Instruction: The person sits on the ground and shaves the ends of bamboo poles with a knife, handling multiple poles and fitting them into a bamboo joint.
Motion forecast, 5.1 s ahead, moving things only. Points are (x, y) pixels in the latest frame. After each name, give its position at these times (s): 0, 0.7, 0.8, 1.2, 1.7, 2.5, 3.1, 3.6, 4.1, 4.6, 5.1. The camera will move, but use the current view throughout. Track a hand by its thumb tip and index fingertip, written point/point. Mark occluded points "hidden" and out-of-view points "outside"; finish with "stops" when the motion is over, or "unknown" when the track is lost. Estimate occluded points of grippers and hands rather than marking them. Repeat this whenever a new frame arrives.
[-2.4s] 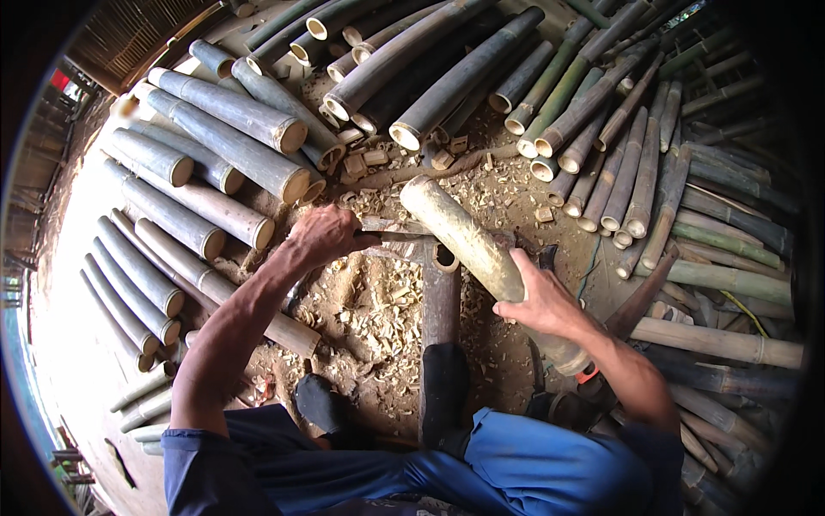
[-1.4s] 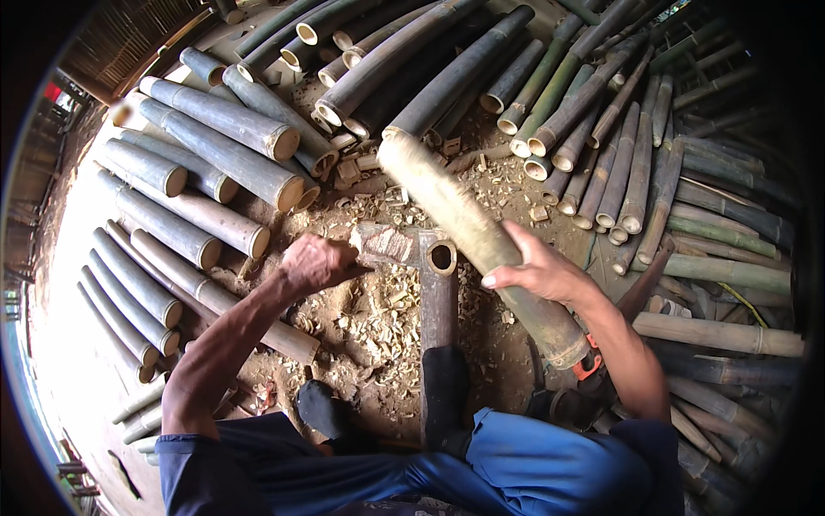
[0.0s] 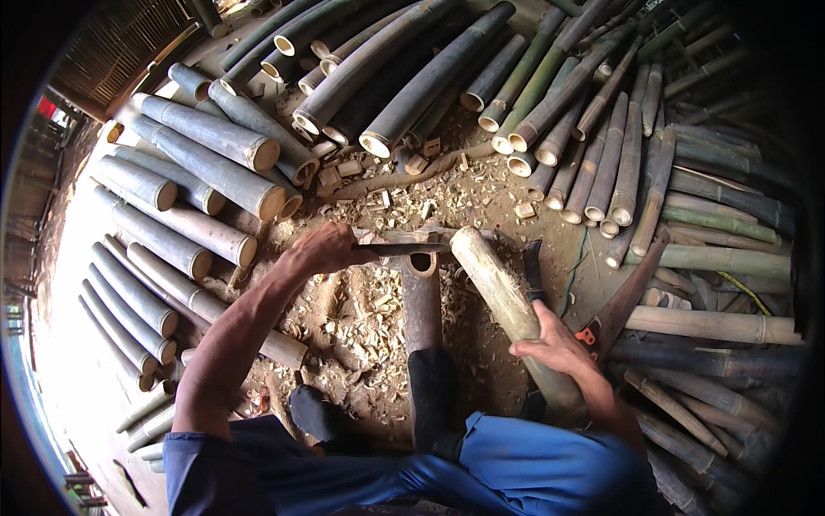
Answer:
short pale bamboo pole mallet: (516, 320) (513, 270) (494, 265) (460, 276) (454, 278) (477, 275) (480, 270) (495, 195) (450, 239) (482, 253) (471, 353)
straight knife with dark wrapped handle: (389, 249) (362, 284) (362, 283) (361, 282) (366, 279) (379, 280) (381, 277) (366, 253) (362, 278) (322, 229) (308, 237)
left hand: (377, 261)/(349, 258) (349, 295)/(340, 283) (343, 289)/(335, 283) (333, 282)/(332, 281) (333, 277)/(332, 276) (351, 282)/(347, 281) (350, 276)/(348, 274) (360, 259)/(341, 258) (351, 284)/(352, 258) (307, 254)/(300, 226) (399, 287)/(382, 276)
right hand: (512, 350)/(538, 299) (515, 312)/(543, 258) (503, 311)/(525, 251) (493, 295)/(461, 257) (479, 288)/(450, 258) (508, 296)/(477, 258) (506, 277)/(484, 243) (492, 240)/(528, 180) (476, 291)/(483, 229) (493, 303)/(515, 250) (484, 407)/(507, 389)

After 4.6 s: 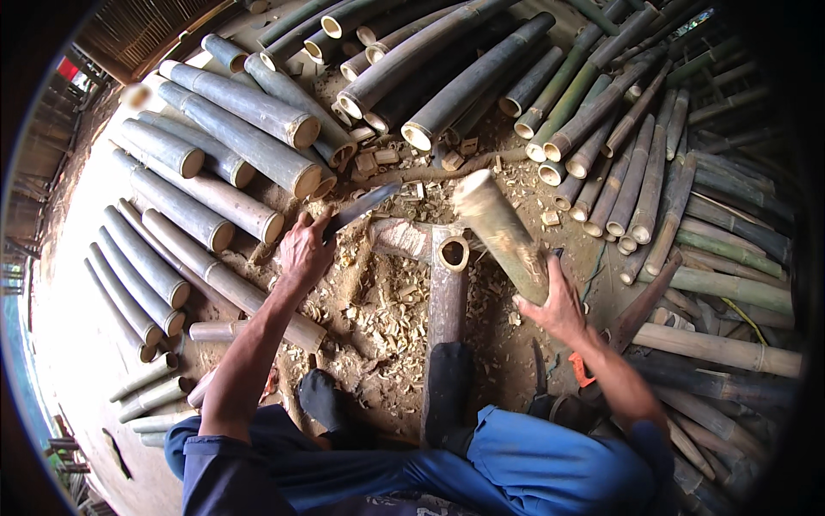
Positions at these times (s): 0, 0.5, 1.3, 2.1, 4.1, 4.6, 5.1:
short pale bamboo pole mallet: (514, 253) (494, 350) stops
curved carving knife with wrapped wooden handle: (556, 310) (556, 310) (556, 310) (487, 271) (456, 259) (436, 272) (475, 308)
left hand: (332, 237)/(328, 208) (424, 279)/(404, 266) (474, 307)/(448, 301) (510, 330)/(541, 303) (481, 312)/(512, 267) (388, 304)/(385, 284) (459, 363)/(437, 339)
right hand: (516, 303)/(540, 254) (489, 407)/(513, 390) (536, 342)/(546, 343) (504, 293)/(498, 289) (466, 295)/(463, 287) (447, 274)/(425, 280) (464, 283)/(454, 298)

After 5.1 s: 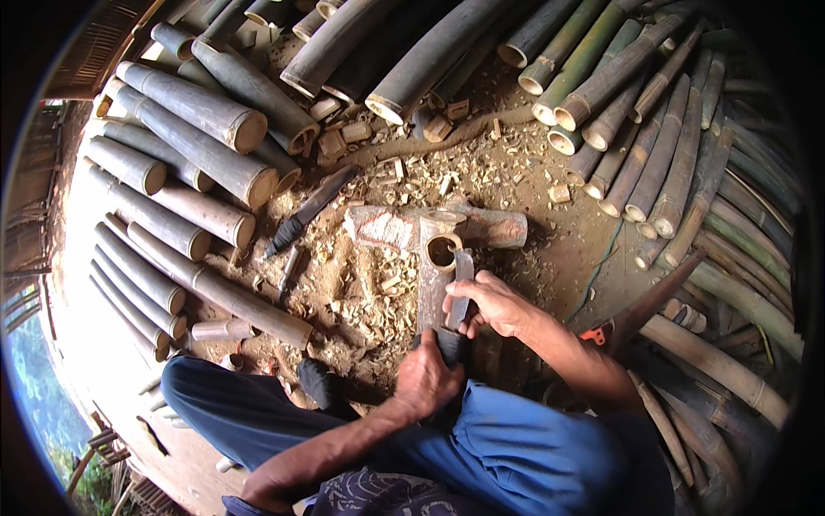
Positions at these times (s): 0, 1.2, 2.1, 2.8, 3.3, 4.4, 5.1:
curved carving knife with wrapped wooden handle: (455, 322) (416, 324) (457, 319) (396, 289) (408, 272) (388, 267) (432, 249)
left hand: (442, 365)/(420, 339) (406, 363)/(399, 340) (466, 360)/(443, 337) (363, 316)/(351, 309) (374, 285)/(363, 281) (357, 280)/(352, 271) (386, 242)/(382, 241)
right hand: (447, 288)/(437, 302) (436, 287)/(424, 295) (449, 280)/(446, 294) (429, 262)/(410, 269) (436, 254)/(420, 256) (428, 256)/(414, 253) (439, 242)/(428, 238)

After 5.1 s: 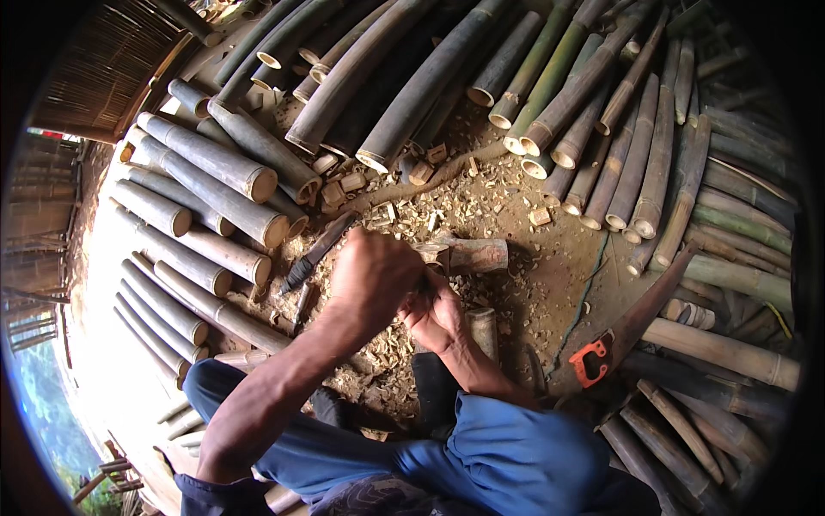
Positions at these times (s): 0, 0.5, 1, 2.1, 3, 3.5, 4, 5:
curved carving knife with wrapped wooden handle: (420, 276) (386, 291) (377, 307) (416, 340) (395, 325) (407, 298) (485, 261) (433, 276)
left hand: (377, 272)/(374, 270) (364, 306)/(355, 298) (365, 327)/(352, 313) (398, 366)/(386, 355) (394, 355)/(376, 345) (380, 319)/(372, 311) (472, 314)/(453, 291) (489, 264)/(464, 207)
right hand: (426, 269)/(416, 266) (418, 277)/(407, 277) (408, 283)/(397, 286) (431, 310)/(422, 317) (408, 296)/(403, 306) (427, 280)/(415, 284) (485, 246)/(473, 250) (473, 247)/(473, 231)

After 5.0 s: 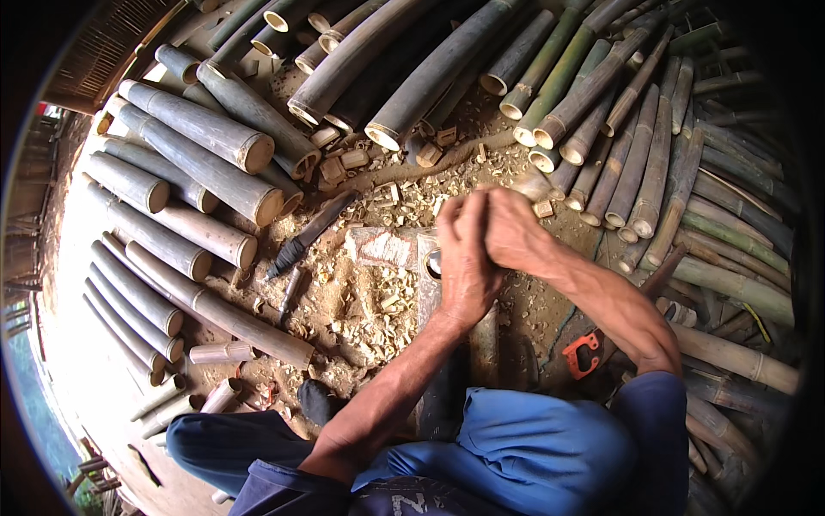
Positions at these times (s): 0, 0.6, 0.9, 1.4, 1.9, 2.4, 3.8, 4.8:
curved carving knife with wrapped wooden handle: (441, 263) (454, 252) (433, 262) (538, 295) (513, 302) (473, 280) (479, 273) (473, 279)
left hand: (501, 252)/(487, 192) (496, 255)/(522, 197) (490, 251)/(465, 183) (391, 238)/(447, 234) (394, 239)/(445, 236) (528, 281)/(517, 202) (520, 304)/(515, 232) (505, 318)/(519, 263)
right hand: (479, 235)/(480, 219) (497, 244)/(499, 231) (470, 230)/(474, 224) (529, 306)/(542, 310) (507, 315)/(518, 313) (516, 256)/(506, 241) (496, 289)/(484, 266) (476, 290)/(478, 277)

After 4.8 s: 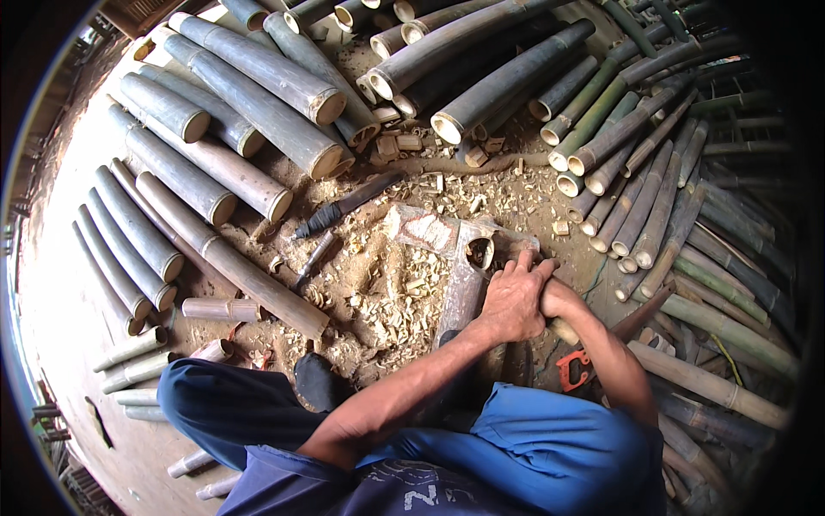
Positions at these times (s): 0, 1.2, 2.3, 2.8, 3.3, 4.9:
curved carving knife with wrapped wooden handle: (501, 275) (422, 248) (446, 306) (472, 322) (490, 265) (495, 243)
left hand: (529, 313)/(548, 265) (381, 273)/(388, 262) (413, 326)/(409, 313) (476, 360)/(450, 340) (468, 260)/(462, 263) (538, 254)/(568, 207)
right hand: (501, 286)/(502, 275) (453, 256)/(431, 260) (465, 286)/(447, 291) (472, 295)/(468, 306) (483, 248)/(469, 246) (527, 239)/(533, 227)

